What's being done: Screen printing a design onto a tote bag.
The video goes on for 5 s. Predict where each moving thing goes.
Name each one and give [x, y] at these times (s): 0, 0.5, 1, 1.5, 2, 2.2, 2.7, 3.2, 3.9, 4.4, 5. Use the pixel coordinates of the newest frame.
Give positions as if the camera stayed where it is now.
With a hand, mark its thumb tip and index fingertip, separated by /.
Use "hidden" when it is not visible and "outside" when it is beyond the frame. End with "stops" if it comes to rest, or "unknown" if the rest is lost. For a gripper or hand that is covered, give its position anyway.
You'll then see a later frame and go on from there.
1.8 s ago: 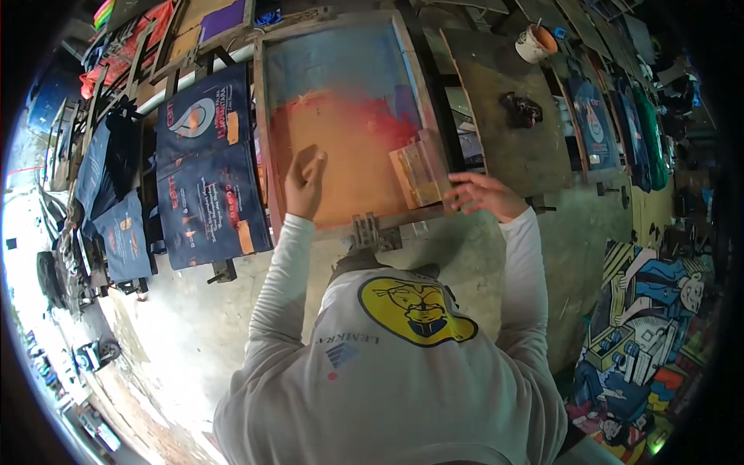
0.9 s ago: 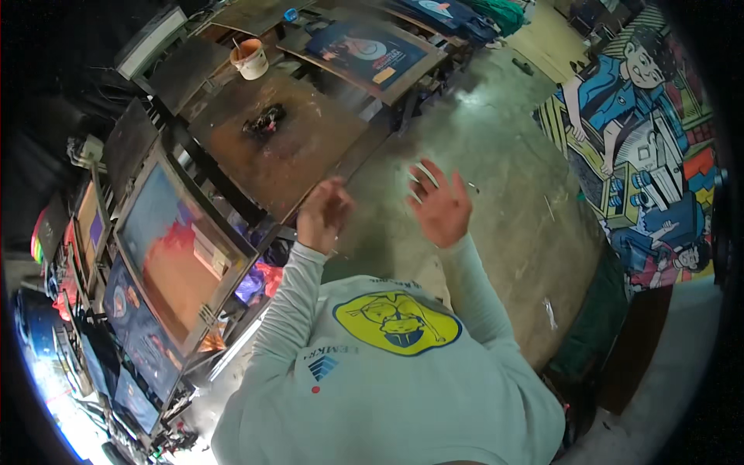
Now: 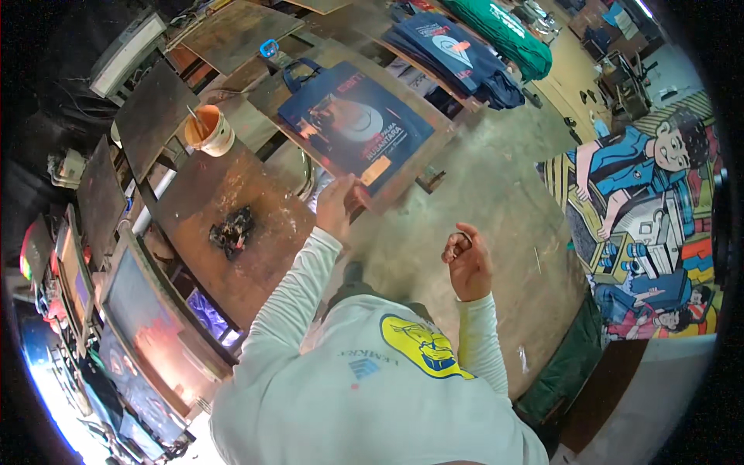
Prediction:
left hand: [346, 177]/[355, 181] [392, 147]/[399, 149] [364, 178]/[366, 177] [296, 82]/[290, 84] [304, 83]/[299, 76] [300, 76]/[297, 74] [294, 65]/[287, 56] [289, 76]/[276, 74] [342, 169]/[334, 170] [393, 204]/[390, 207] [363, 195]/[356, 205]
right hand: [480, 240]/[462, 225] [523, 182]/[510, 173] [481, 121]/[470, 118] [415, 132]/[410, 116] [380, 115]/[362, 99] [376, 117]/[359, 107] [378, 117]/[363, 106] [382, 119]/[362, 106] [395, 100]/[389, 91] [432, 126]/[424, 125] [425, 130]/[424, 129]

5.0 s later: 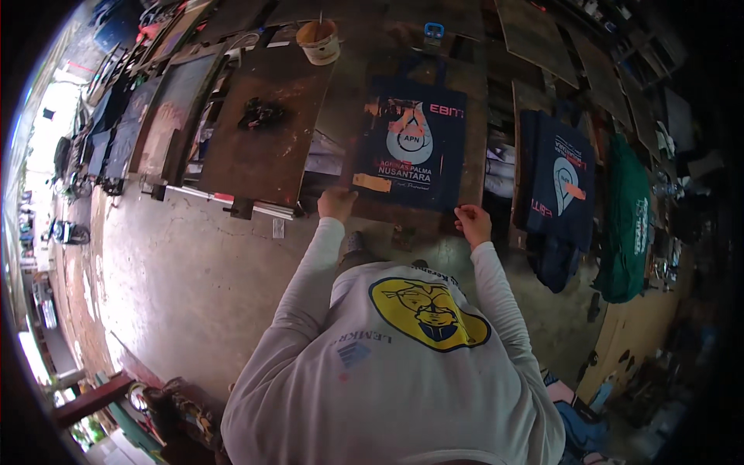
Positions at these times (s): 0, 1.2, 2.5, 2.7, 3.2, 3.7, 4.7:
navy tote bag with smudged orange and red print: [409, 143] [413, 143] [411, 141] [410, 143] [409, 141] [441, 167] [434, 174]
left hand: [354, 193]/[345, 193] [361, 191]/[354, 192] [354, 195]/[353, 191] [355, 195]/[353, 192] [353, 196]/[350, 194] [383, 209]/[378, 205] [461, 217]/[449, 213]
right hand: [456, 210]/[458, 209] [449, 206]/[455, 208] [458, 208]/[461, 212] [459, 210]/[462, 213] [463, 201]/[465, 205] [493, 213]/[495, 215] [468, 209]/[467, 209]

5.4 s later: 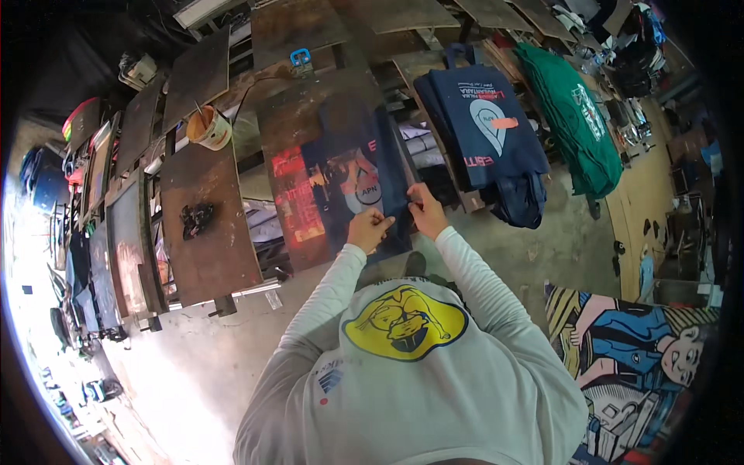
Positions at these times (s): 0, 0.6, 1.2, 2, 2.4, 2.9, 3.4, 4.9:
navy tote bag with smudged orange and red print: [358, 187] [350, 193] [367, 196] [367, 194] [371, 196] [369, 195] [377, 191] [367, 192]
left hand: [392, 223]/[382, 227] [382, 188]/[381, 176] [365, 199]/[359, 187] [321, 234]/[313, 237] [344, 238]/[335, 234] [348, 242]/[348, 236] [350, 244]/[344, 236] [338, 216]/[332, 208]
right hand: [410, 205]/[411, 197] [407, 216]/[399, 208] [423, 226]/[416, 207] [429, 214]/[432, 194] [387, 233]/[388, 224] [341, 218]/[350, 210] [356, 219]/[363, 205] [334, 234]/[339, 225]

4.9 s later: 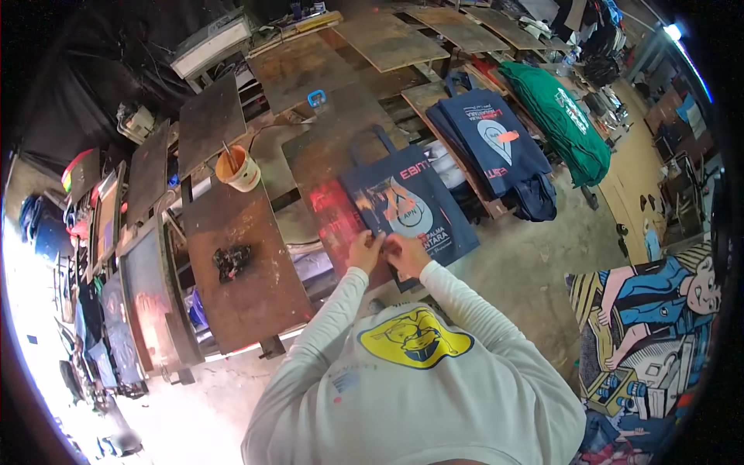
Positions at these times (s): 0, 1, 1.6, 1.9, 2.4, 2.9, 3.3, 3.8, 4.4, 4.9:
navy tote bag with smudged orange and red print: [407, 210] [409, 213] [420, 187] [402, 211] [399, 210] [401, 212] [379, 223] [368, 233] [388, 243] [384, 248]
left hand: [380, 238]/[372, 232] [371, 228]/[366, 223] [399, 263]/[401, 258] [400, 260]/[402, 260] [385, 257]/[384, 248] [365, 232]/[365, 226] [359, 260]/[360, 260] [356, 264]/[354, 269] [361, 267]/[357, 269] [382, 261]/[380, 276]
right hand: [386, 251]/[390, 242] [471, 218]/[474, 218] [453, 222]/[444, 210] [433, 267]/[417, 243] [479, 218]/[469, 208] [422, 249]/[420, 233] [385, 253]/[389, 246] [383, 237]/[387, 233] [398, 243]/[398, 239] [389, 228]/[388, 224]

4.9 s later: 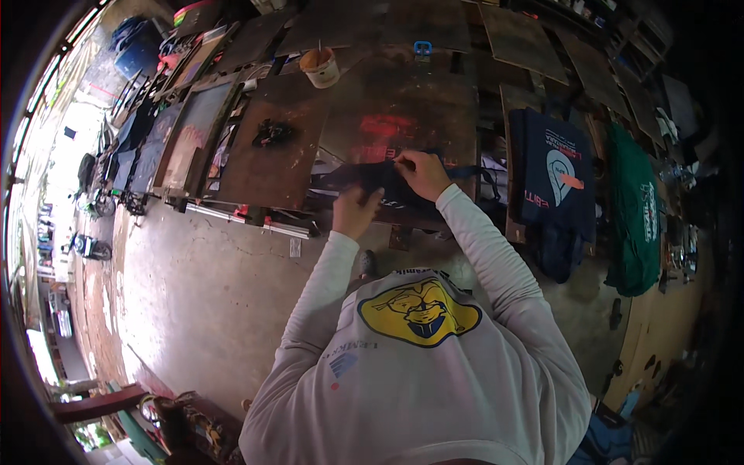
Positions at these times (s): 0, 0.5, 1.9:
navy tote bag with smudged orange and red print: [384, 181] [397, 183] [397, 204]
left hand: [377, 192]/[367, 204] [373, 191]/[373, 198] [406, 235]/[406, 232]
right hand: [397, 166]/[399, 163] [433, 181]/[436, 175] [455, 224]/[455, 219]

